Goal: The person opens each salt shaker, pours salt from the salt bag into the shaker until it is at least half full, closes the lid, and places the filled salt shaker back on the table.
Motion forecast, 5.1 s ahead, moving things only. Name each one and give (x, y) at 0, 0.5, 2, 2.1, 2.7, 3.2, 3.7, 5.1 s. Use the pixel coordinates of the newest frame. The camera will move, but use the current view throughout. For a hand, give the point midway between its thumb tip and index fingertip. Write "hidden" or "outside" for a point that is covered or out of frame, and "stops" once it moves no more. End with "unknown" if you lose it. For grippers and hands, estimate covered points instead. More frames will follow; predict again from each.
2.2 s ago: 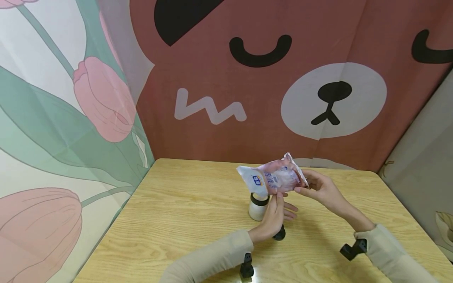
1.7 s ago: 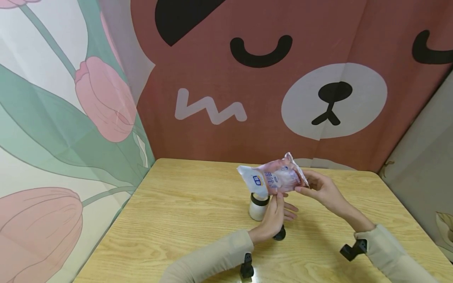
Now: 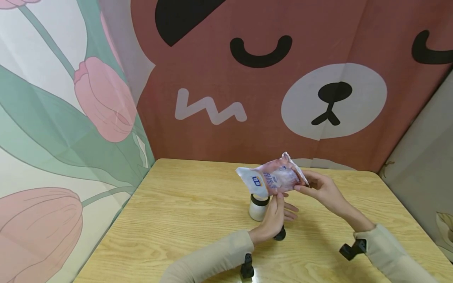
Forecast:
pink and white salt bag: (273, 176) (272, 176) (281, 176) (282, 176) (286, 178) (290, 180) (293, 183) (318, 196)
left hand: (287, 195) (287, 194) (285, 195) (285, 195) (285, 194) (284, 194) (284, 195) (298, 198)
right hand: (298, 181) (299, 181) (301, 187) (301, 189) (306, 188) (310, 197) (315, 189) (316, 210)

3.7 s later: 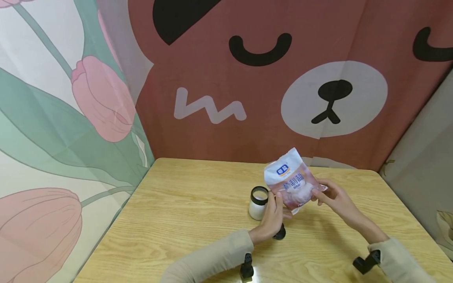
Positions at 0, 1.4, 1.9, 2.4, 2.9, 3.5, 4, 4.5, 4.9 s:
pink and white salt bag: (293, 182) (318, 194) (319, 195) (319, 203) (320, 204) (320, 207) (319, 205) stops
left hand: (284, 194) (298, 197) (298, 201) (300, 210) (301, 213) (301, 215) (300, 211) (299, 208) (300, 205)
right hand: (316, 188) (316, 209) (318, 210) (324, 214) (327, 216) stops

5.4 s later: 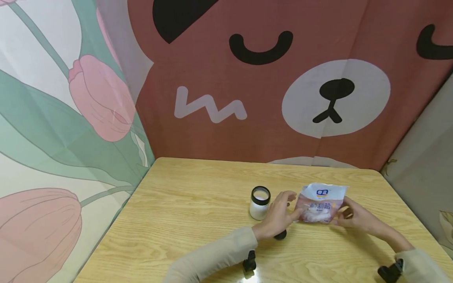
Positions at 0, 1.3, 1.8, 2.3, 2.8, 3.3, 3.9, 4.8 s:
left hand: (302, 202) (303, 197) (300, 195) (292, 192) (286, 188) (279, 186) (272, 187) (266, 194)
right hand: (336, 212) (332, 225) (321, 226) (313, 223) (306, 224) (298, 223) (289, 223) (282, 224)

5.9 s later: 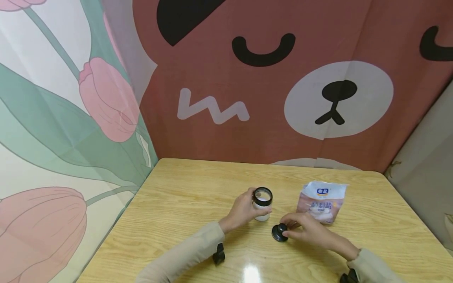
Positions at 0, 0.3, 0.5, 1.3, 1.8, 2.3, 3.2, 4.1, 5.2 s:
black shaker lid with knob: (280, 232) (281, 231) (282, 223) (283, 209) (282, 201) (281, 193) (271, 189) (263, 192) (263, 194)
right hand: (283, 230) (284, 227) (286, 220) (288, 205) (288, 198) (287, 190) (275, 186) (268, 187) (266, 189)

